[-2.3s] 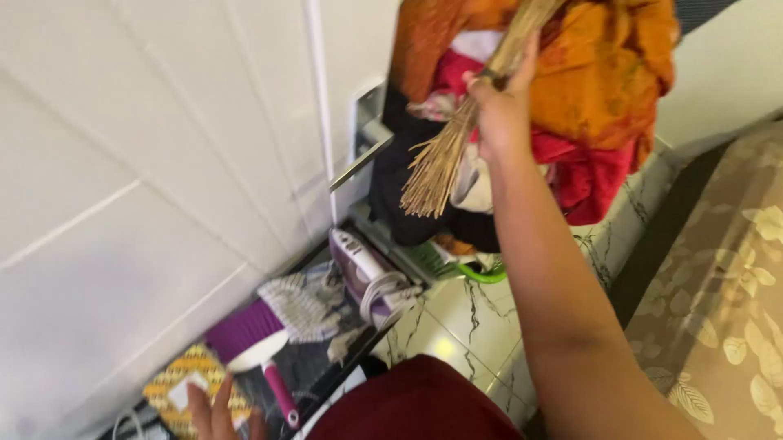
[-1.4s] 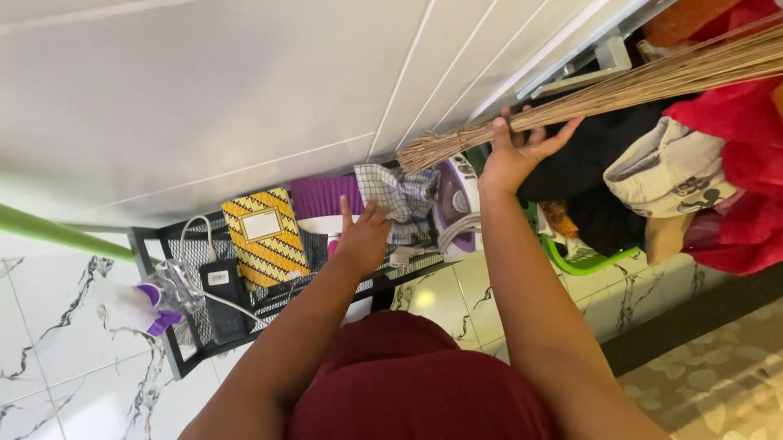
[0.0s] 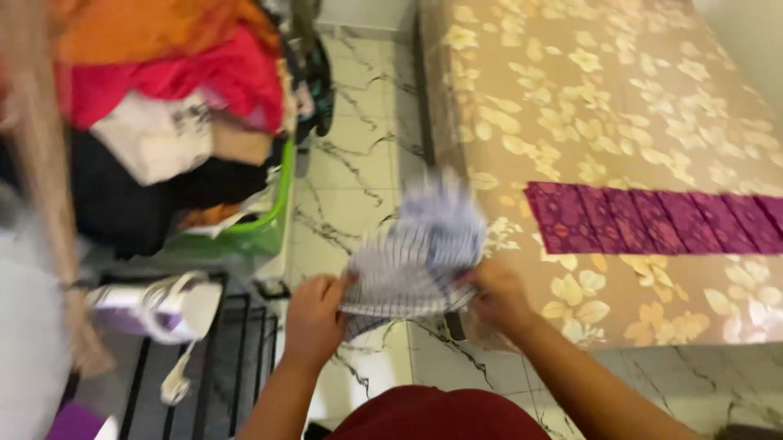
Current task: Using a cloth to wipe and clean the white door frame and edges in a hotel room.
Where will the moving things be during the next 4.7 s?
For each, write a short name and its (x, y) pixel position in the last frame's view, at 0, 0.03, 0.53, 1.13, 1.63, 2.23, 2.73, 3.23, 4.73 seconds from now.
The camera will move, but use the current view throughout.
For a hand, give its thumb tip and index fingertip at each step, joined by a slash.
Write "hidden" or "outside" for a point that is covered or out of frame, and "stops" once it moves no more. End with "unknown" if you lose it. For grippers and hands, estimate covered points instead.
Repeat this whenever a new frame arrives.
blue and white checkered cloth: (414, 259) (416, 281) (630, 310) outside outside outside outside outside outside
left hand: (339, 309)/(349, 275) (350, 323)/(362, 303) (530, 290)/(567, 283) (730, 335)/outside (732, 425)/(709, 420) outside outside outside outside
right hand: (474, 288)/(459, 282) (475, 315)/(468, 308) (723, 399)/(749, 419) outside outside outside outside outside outside

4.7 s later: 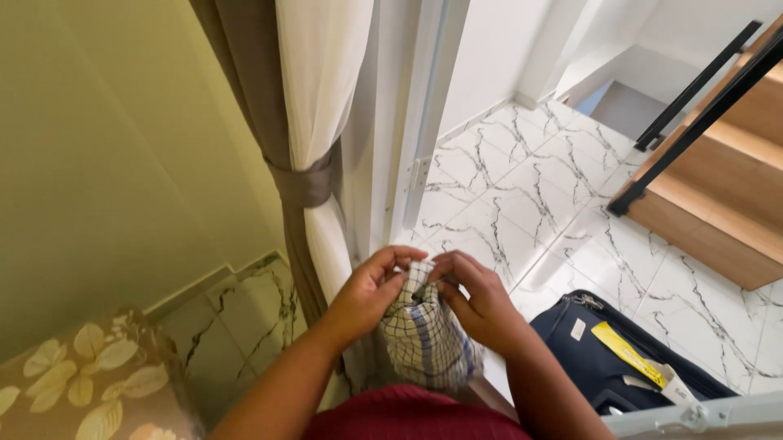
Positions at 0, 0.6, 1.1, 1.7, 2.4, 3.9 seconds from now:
blue and white checkered cloth: (426, 336) (427, 237) (423, 178) (404, 112) (417, 107) (394, 271)
left hand: (402, 285)/(422, 265) (424, 219)/(434, 157) outside (343, 96)/(353, 39) (344, 130)/(355, 86) (348, 112)/(357, 66)
right hand: (440, 287)/(434, 281) (420, 253)/(429, 215) (429, 193)/(441, 148) (372, 120)/(403, 86) (378, 122)/(396, 83) (378, 275)/(371, 246)

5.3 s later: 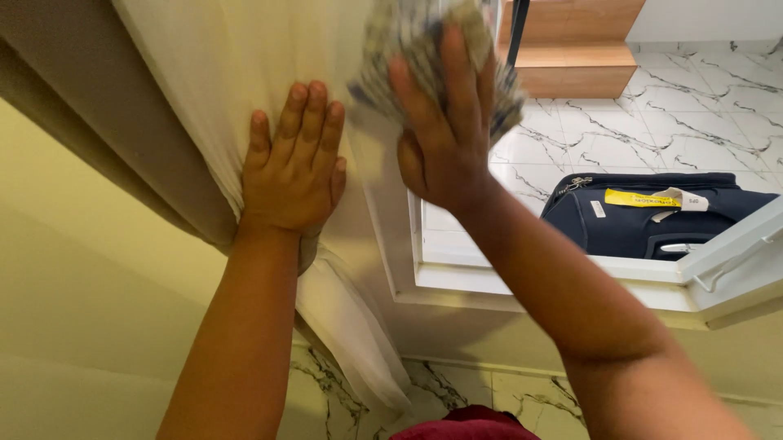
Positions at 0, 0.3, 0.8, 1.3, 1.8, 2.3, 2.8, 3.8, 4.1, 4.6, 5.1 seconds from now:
blue and white checkered cloth: (434, 67) (422, 127) (388, 140) (426, 212) (452, 146) (419, 275) (429, 233) (432, 260) (466, 291) (420, 223) (439, 305)
left hand: (335, 150)/(331, 93) (332, 150)/(330, 92) (327, 149)/(320, 92) (336, 166)/(329, 106) (357, 194)/(369, 136) (381, 294)/(386, 253) (382, 333)/(374, 292) (377, 350)/(371, 305) (384, 352)/(374, 308) (396, 350)/(381, 313) (406, 347)/(386, 314)
right hand: (423, 123)/(401, 76) (381, 165)/(353, 131) (408, 167)/(370, 165) (406, 241)/(379, 229) (410, 181)/(377, 156) (432, 273)/(412, 279) (412, 266)/(387, 257) (441, 282)/(409, 278) (455, 311)/(432, 310) (437, 220)/(414, 198) (436, 276)/(411, 280)

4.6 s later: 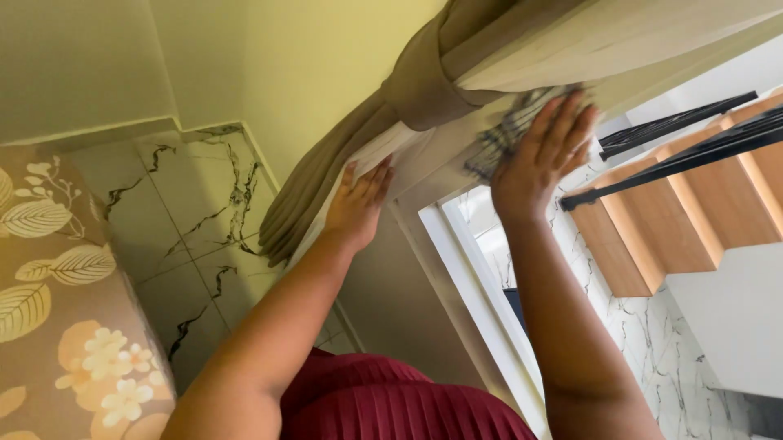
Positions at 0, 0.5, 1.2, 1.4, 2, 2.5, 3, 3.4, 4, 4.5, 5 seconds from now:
blue and white checkered cloth: (520, 132) (433, 211) (466, 147) (424, 172) (541, 95) (443, 215) (463, 251) (445, 184) (484, 284) (440, 195) (493, 304)
left hand: (366, 204)/(390, 168) (375, 211)/(390, 173) (378, 220)/(390, 177) (375, 220)/(391, 177) (380, 220)/(388, 179) (373, 229)/(382, 188) (364, 254)/(382, 214) (366, 265)/(381, 220) (370, 267)/(379, 223) (384, 270)/(393, 225) (405, 275)/(418, 233)
right hand: (526, 148)/(552, 105) (458, 191)/(439, 173) (450, 172)/(461, 137) (429, 194)/(421, 167) (523, 118)/(533, 72) (417, 224)/(407, 191) (439, 264)/(428, 238) (423, 205)/(417, 189) (462, 296)/(445, 266) (411, 203)/(406, 178) (462, 314)/(451, 281)

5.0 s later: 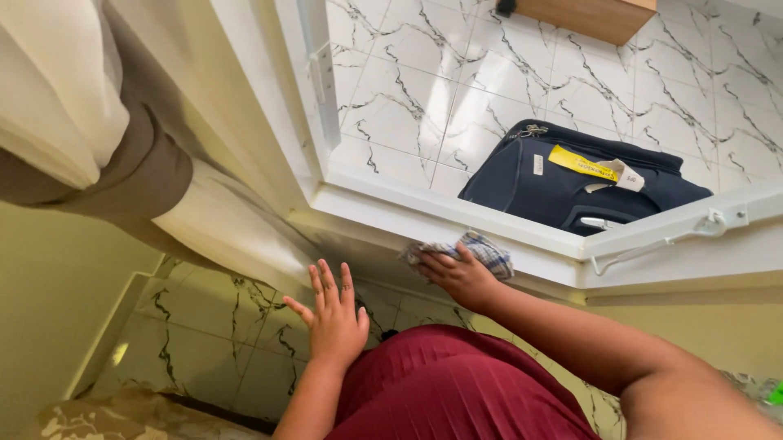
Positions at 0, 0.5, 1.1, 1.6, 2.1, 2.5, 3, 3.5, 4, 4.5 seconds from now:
blue and white checkered cloth: (465, 257) (394, 230) (482, 265) (490, 277) (451, 256) (590, 293) (400, 243) (490, 269) (552, 296) (388, 221)
left hand: (360, 306)/(342, 264) (350, 303)/(338, 261) (340, 303)/(343, 260) (347, 297)/(347, 251) (365, 297)/(365, 250) (374, 299)/(373, 249) (366, 305)/(363, 254) (368, 301)/(361, 252) (363, 306)/(353, 259) (348, 309)/(335, 263)
right hand: (444, 285)/(414, 265) (367, 258)/(346, 239) (461, 286)/(438, 265) (451, 291)/(447, 278) (421, 276)/(403, 250) (560, 300)/(543, 282) (372, 276)/(359, 256) (472, 288)/(450, 270) (521, 299)/(515, 292) (364, 249)/(350, 231)

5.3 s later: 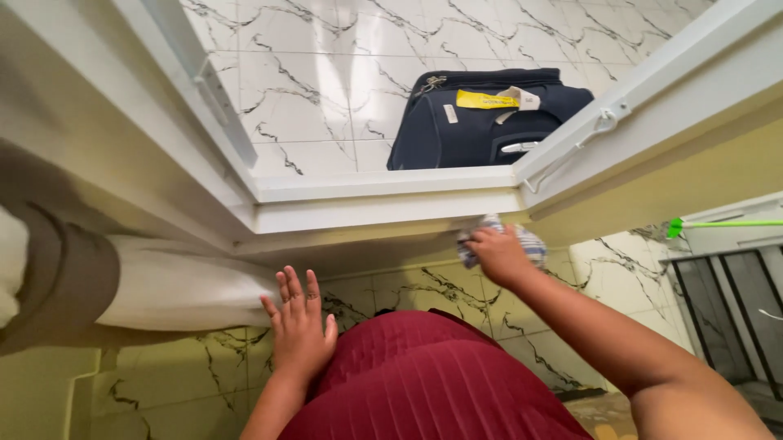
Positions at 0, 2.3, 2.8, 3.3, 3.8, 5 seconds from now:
blue and white checkered cloth: (502, 243) (691, 196) outside (735, 122) outside outside
right hand: (476, 256)/(464, 243) (693, 214)/(741, 160) outside (693, 117)/(744, 79) outside outside

